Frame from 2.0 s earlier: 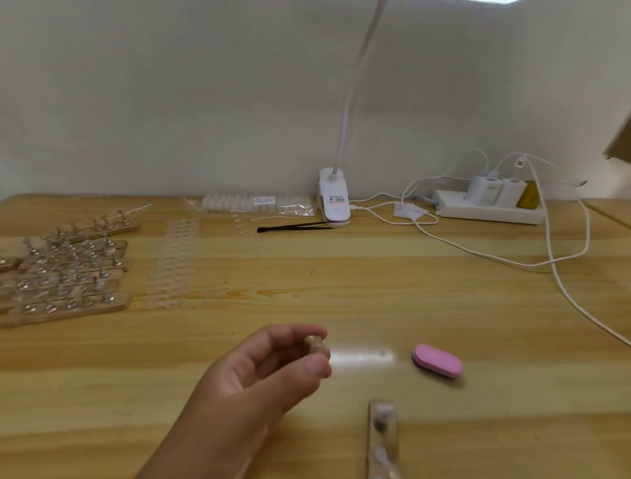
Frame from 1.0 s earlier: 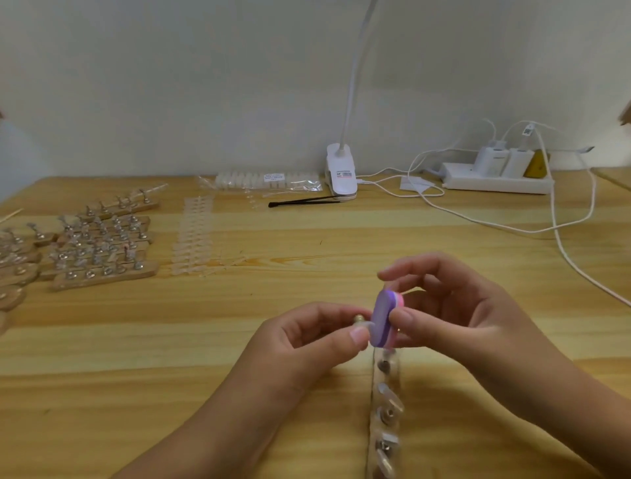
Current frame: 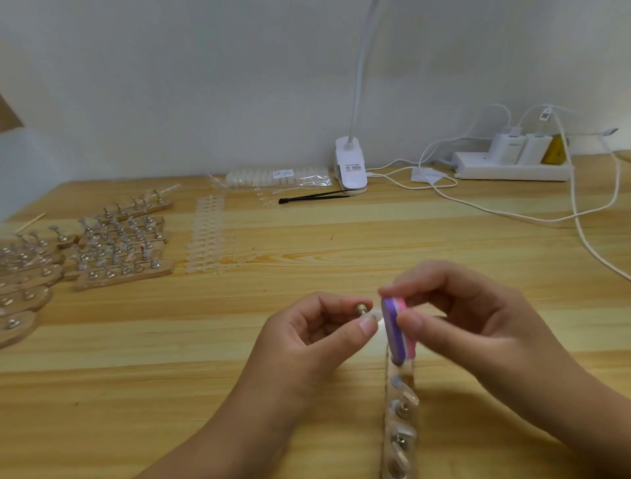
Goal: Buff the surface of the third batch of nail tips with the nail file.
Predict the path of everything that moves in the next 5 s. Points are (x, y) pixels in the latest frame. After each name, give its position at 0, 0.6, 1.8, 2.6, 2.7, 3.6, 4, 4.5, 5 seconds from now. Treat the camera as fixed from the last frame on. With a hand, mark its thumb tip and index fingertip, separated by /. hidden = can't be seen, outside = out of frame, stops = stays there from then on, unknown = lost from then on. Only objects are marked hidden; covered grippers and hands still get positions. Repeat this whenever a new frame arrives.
pink and purple nail buffer: (397, 330) (396, 322) (395, 320) (393, 314) (393, 314) (395, 314) (397, 305) (379, 292) (396, 308)
nail tip on metal stand: (366, 312) (376, 322) (375, 322) (377, 311) (377, 307) (374, 301) (370, 298) (373, 302) (385, 313)
left hand: (384, 331)/(377, 303) (393, 343)/(388, 312) (402, 348)/(389, 320) (393, 331)/(390, 290) (387, 333)/(391, 288) (380, 327)/(384, 277) (389, 318)/(381, 278) (382, 316)/(379, 283) (390, 328)/(390, 291)
right hand: (403, 319)/(387, 300) (395, 308)/(385, 292) (396, 312)/(385, 294) (411, 308)/(386, 284) (412, 310)/(389, 287) (421, 321)/(407, 291) (431, 309)/(421, 280) (401, 317)/(398, 287) (417, 316)/(375, 272)

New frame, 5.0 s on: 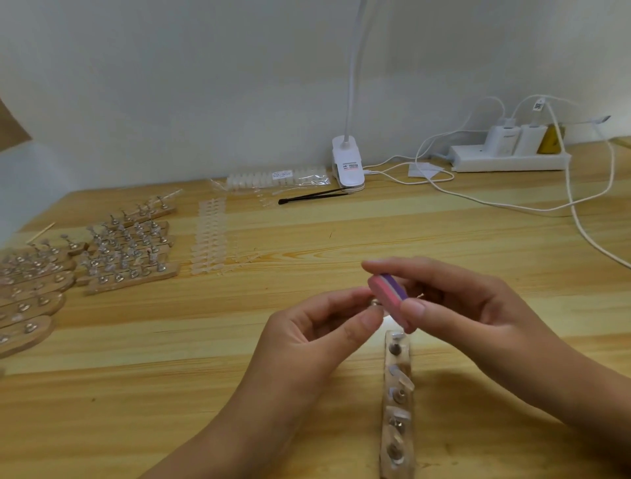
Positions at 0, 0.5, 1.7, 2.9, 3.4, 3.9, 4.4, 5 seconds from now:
pink and purple nail buffer: (392, 300) (388, 296) (395, 292) (429, 275) (422, 282) (419, 284) (421, 272) (407, 295)
nail tip on metal stand: (378, 304) (368, 293) (369, 292) (360, 296) (387, 358) (401, 362) (402, 371) (402, 371)
left hand: (382, 318)/(383, 283) (372, 305)/(378, 273) (375, 309)/(370, 277) (356, 287)/(356, 272) (394, 349)/(391, 341) (410, 362)/(409, 347) (380, 374)/(387, 366) (419, 419)/(391, 379)
right hand: (407, 305)/(366, 266) (398, 313)/(376, 264) (385, 315)/(394, 265) (422, 294)/(401, 258) (417, 294)/(398, 269) (416, 295)/(397, 270) (425, 283)/(406, 259) (416, 300)/(391, 287)

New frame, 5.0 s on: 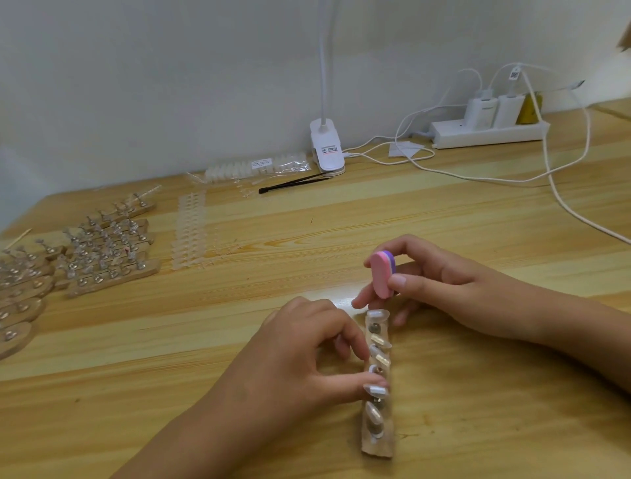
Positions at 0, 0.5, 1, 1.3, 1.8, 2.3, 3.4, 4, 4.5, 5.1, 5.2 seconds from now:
pink and purple nail buffer: (383, 274) (379, 283) (391, 255) (376, 288) (371, 291) (370, 297) (375, 259) (377, 292) (372, 246) (359, 323) (360, 321)
nail tip on metal stand: (380, 366) (353, 324) (335, 283) (343, 297) (358, 306) hidden (384, 317) (370, 311) (371, 307) (340, 286) (341, 285)
left hand: (394, 392)/(369, 357) (366, 334)/(355, 333) (336, 300)/(337, 288) (337, 292)/(347, 297) (352, 306)/(363, 291) (350, 304)/(363, 297) (383, 320)/(387, 304) (362, 296)/(375, 290) (366, 304)/(374, 288) (334, 284)/(334, 299) (316, 272)/(342, 292)
right hand: (391, 278)/(368, 267) (387, 290)/(363, 276) (389, 263)/(375, 249) (384, 302)/(361, 264) (379, 300)/(359, 262) (374, 304)/(361, 271) (384, 264)/(366, 239) (377, 296)/(358, 268) (382, 262)/(365, 221) (367, 334)/(337, 308) (365, 329)/(339, 299)

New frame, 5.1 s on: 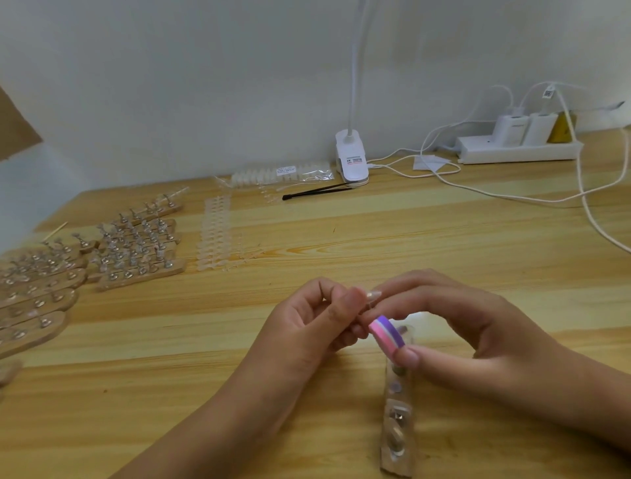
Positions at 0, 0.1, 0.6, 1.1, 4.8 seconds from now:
pink and purple nail buffer: (387, 338) (388, 335) (385, 343) (408, 296) hidden
nail tip on metal stand: (371, 299) (371, 298) (377, 311) (368, 296) hidden
left hand: (367, 297)/(362, 312) (351, 285)/(370, 305) (376, 316)/(391, 316) (380, 321)/(377, 286) unknown
right hand: (395, 350)/(365, 320) (392, 344)/(367, 312) (389, 334)/(366, 311) (418, 314)/(395, 287) unknown

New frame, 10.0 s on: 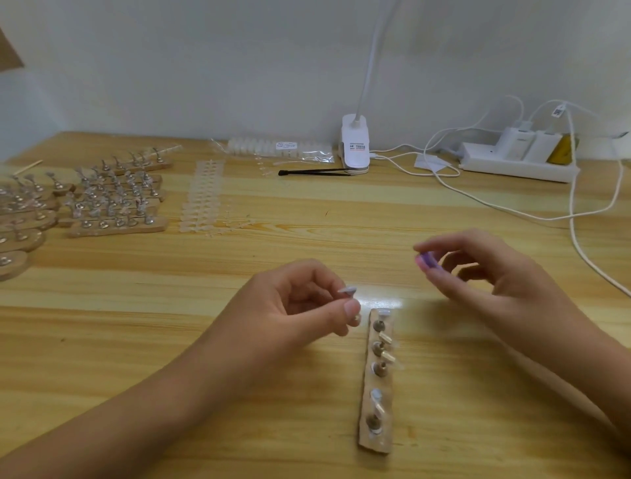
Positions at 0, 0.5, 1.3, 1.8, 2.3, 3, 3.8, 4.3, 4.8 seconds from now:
pink and purple nail buffer: (427, 262) (402, 291) (380, 323) (379, 314) (374, 314) (385, 292) (383, 310) (382, 289) (425, 269)
nail tip on metal stand: (348, 296) (361, 294) (360, 288) (360, 293) (360, 291) (362, 300) (350, 283) (362, 291) (359, 299)
left hand: (365, 310)/(353, 307) (373, 313)/(368, 301) (361, 301)/(369, 280) (364, 304)/(371, 285) (364, 299)/(371, 280) (371, 310)/(372, 289) (356, 296)/(360, 273) (363, 295)/(365, 277) (361, 308)/(356, 301)
right hand: (429, 277)/(412, 257) (412, 295)/(391, 263) (393, 329)/(380, 298) (386, 313)/(394, 286) (389, 318)/(396, 287) (402, 298)/(383, 261) (378, 314)/(374, 279) (386, 299)/(383, 263) (437, 275)/(430, 245)

